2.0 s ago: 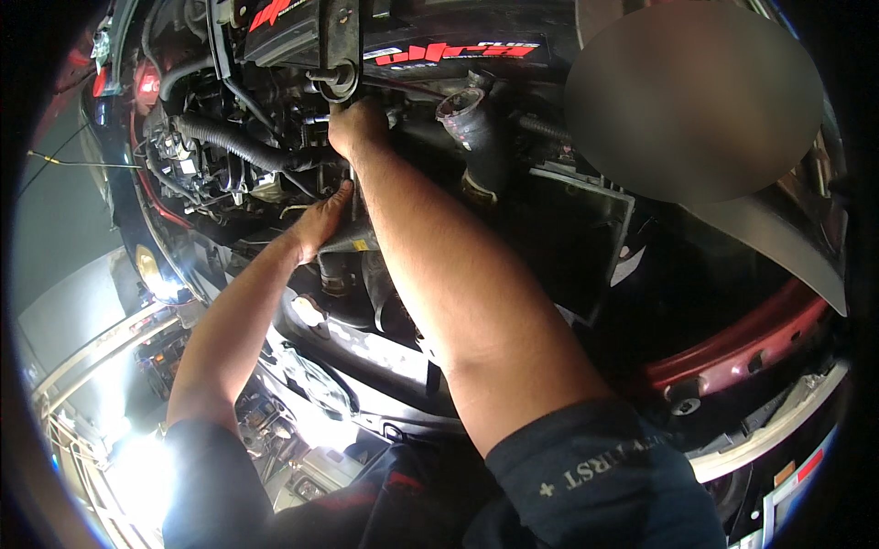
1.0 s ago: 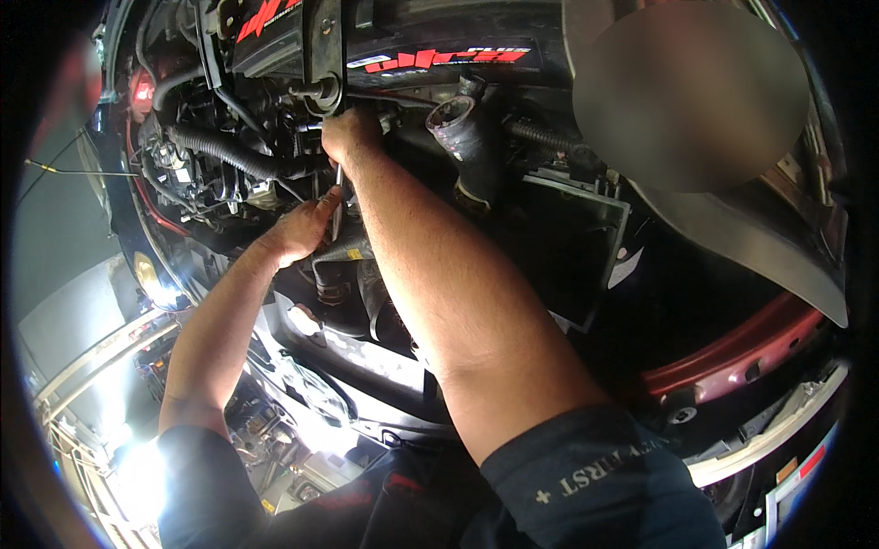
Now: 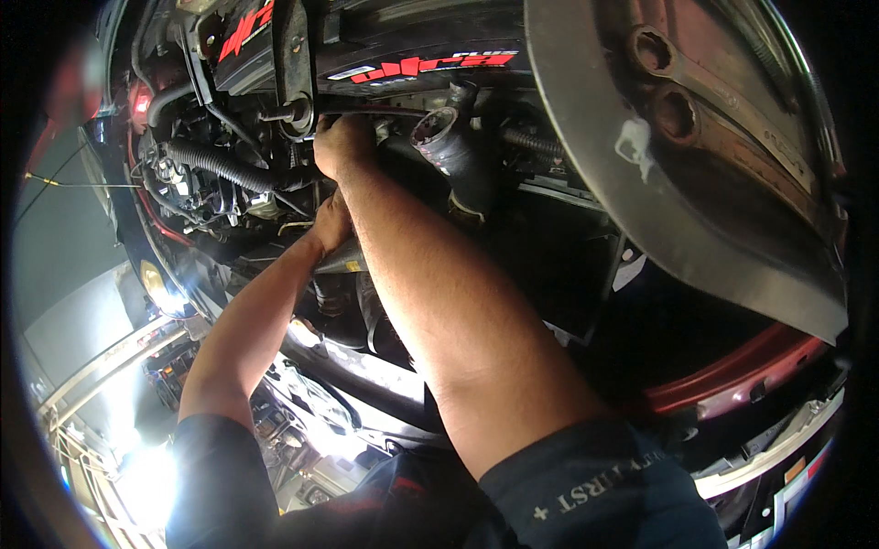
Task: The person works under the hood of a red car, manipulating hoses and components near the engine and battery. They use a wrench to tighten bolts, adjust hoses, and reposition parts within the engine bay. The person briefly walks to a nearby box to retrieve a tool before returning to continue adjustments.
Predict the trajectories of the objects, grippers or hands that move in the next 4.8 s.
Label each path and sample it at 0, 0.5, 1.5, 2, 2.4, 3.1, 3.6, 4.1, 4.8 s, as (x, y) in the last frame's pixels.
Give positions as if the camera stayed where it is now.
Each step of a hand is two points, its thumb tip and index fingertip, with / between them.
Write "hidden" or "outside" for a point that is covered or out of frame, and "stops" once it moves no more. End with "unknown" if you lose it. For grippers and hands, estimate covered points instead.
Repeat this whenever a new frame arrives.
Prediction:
metal ratchet wrench: (335, 189) (340, 192) (335, 190) (331, 189) (332, 195) (306, 132) (313, 184) (286, 140) (304, 193)
left hand: (355, 203)/(354, 181) (349, 212)/(360, 196) (369, 213)/(377, 199) (334, 206)/(324, 205) (335, 206)/(340, 211) (276, 130)/(272, 131) (292, 220)/(280, 211) (241, 169)/(247, 153) (286, 235)/(280, 210)
right hand: (321, 117)/(337, 119) (326, 120)/(342, 123) (332, 157)/(342, 140) (322, 139)/(328, 131) (326, 124)/(336, 129) (329, 116)/(326, 130) (326, 125)/(326, 130) (337, 104)/(345, 97) (328, 99)/(337, 90)

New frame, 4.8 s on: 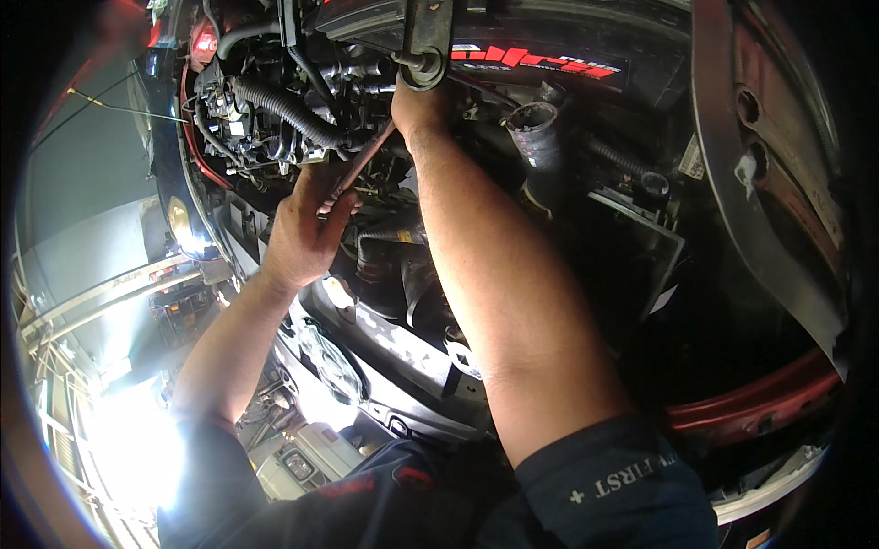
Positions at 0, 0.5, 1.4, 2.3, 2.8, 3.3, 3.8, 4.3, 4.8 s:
metal ratchet wrench: (365, 156) (374, 67) (355, 105) (384, 161) (370, 141) (375, 146) (376, 145) (380, 148) (384, 152)
left hand: (343, 192)/(343, 167) (322, 43)/(318, 32) (334, 73)/(338, 60) (344, 103)/(351, 81) (342, 77)/(367, 59) (343, 70)/(365, 55) (347, 70)/(367, 55) stops
right hand: (405, 71)/(413, 65) (405, 73)/(400, 89) (394, 75)/(398, 83) (407, 63)/(406, 70) (428, 70)/(408, 62) (399, 65)/(395, 67) (385, 83)/(394, 80) (393, 98)/(400, 95) (389, 97)/(404, 93)

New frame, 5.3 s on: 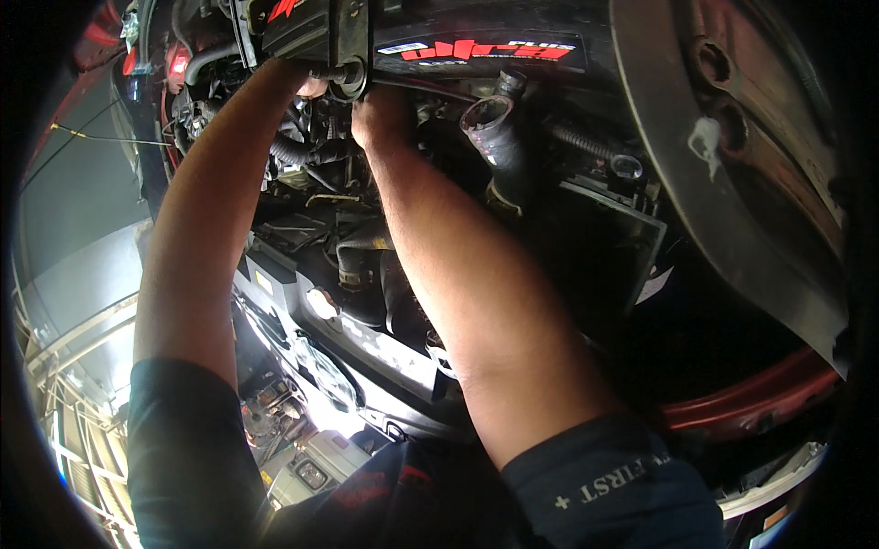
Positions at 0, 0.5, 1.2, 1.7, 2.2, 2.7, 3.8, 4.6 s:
metal ratchet wrench: (358, 158) (356, 159) (386, 150) (422, 149) hidden hidden (374, 156) (337, 98)
left hand: (318, 79)/(331, 65) (321, 85)/(331, 70) (329, 66)/(337, 52) (341, 61)/(346, 47) (335, 62)/(338, 51) (329, 66)/(330, 56) (348, 158)/(341, 150) (311, 95)/(300, 87)
right hand: (360, 102)/(376, 88) (353, 96)/(382, 83) (380, 97)/(392, 92) (391, 91)/(403, 87) (388, 98)/(405, 89) (369, 89)/(384, 83) (370, 91)/(374, 87) (365, 94)/(364, 97)

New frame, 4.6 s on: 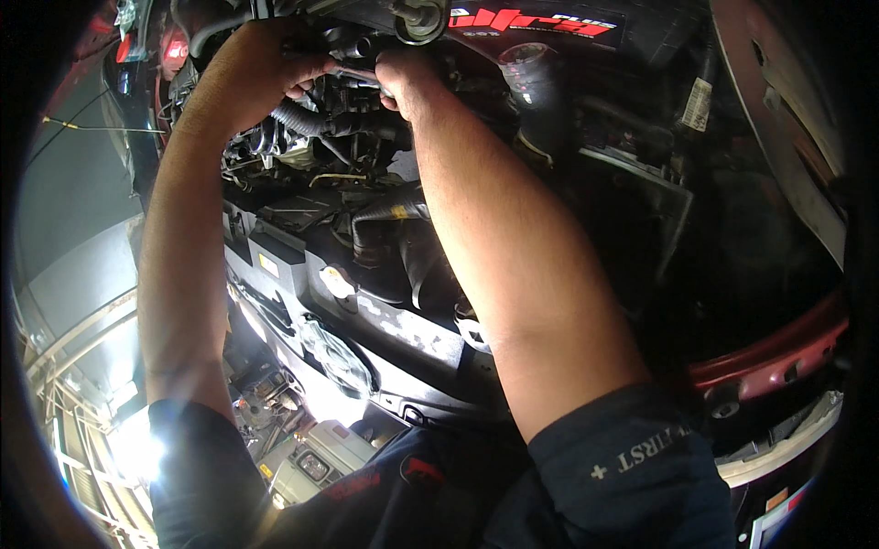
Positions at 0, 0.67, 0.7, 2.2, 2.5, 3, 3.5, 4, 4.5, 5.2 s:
metal ratchet wrench: (349, 71) (351, 78) (353, 73) (355, 61) (355, 59) (358, 37) (362, 34) (356, 59) hidden hidden
left hand: (330, 62)/(317, 56) (323, 68)/(315, 60) (323, 58)/(316, 47) (334, 63)/(346, 45) (356, 68)/(357, 49) (356, 62)/(350, 59) (358, 60)/(353, 62) (304, 243)/(302, 228) (315, 245)/(311, 230) (322, 242)/(316, 227)
right hand: (374, 71)/(372, 74) (382, 61)/(385, 66) (387, 61)/(388, 67) (381, 72)/(383, 63) (372, 74)/(379, 64) (378, 68)/(388, 59) (370, 65)/(384, 54) (369, 105)/(383, 111) unknown

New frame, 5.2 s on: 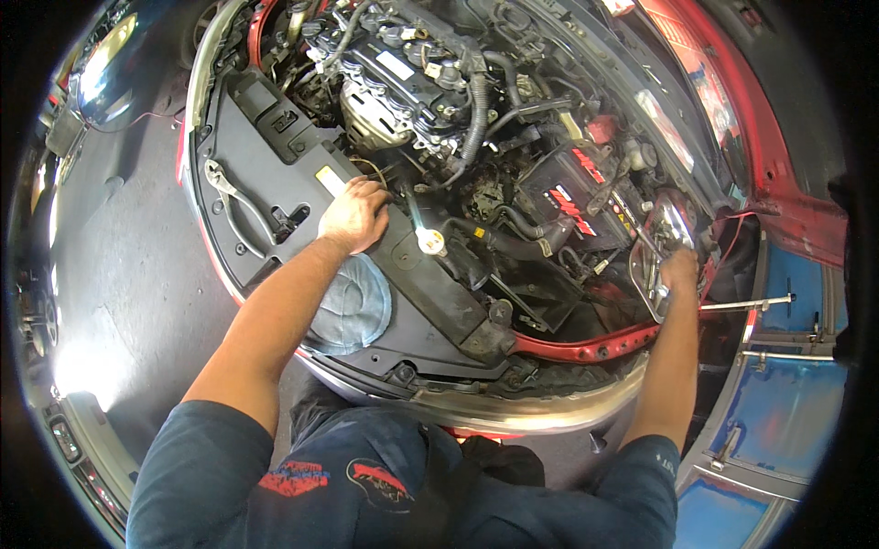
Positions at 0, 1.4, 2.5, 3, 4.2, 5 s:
left hand: (383, 208)/(385, 196) (402, 188)/(407, 183) (433, 198)/(428, 191) (409, 191)/(411, 174) (487, 229)/(477, 240) (465, 224)/(460, 230)
right hand: (669, 263)/(678, 255) (469, 480)/(461, 479) (541, 290)/(538, 276) (539, 301)/(543, 284) stops

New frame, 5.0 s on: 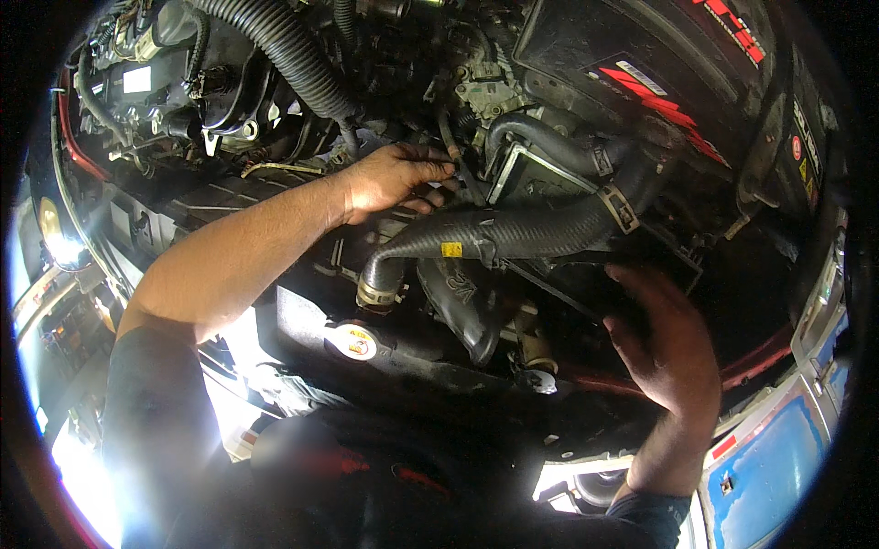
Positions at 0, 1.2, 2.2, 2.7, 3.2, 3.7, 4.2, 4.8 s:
left hand: (452, 171)/(455, 171) (340, 194)/(343, 189) (365, 153)/(366, 147) (373, 158)/(373, 151) (361, 154)/(360, 149) (352, 152)/(350, 148) (352, 151)/(349, 147) (187, 157)/(192, 144)
right hand: (622, 319)/(621, 271) (611, 330)/(617, 275) (613, 333)/(617, 281) (637, 326)/(644, 275) (639, 319)/(648, 270) (633, 324)/(644, 272) (631, 319)/(640, 268) (476, 290)/(455, 263)

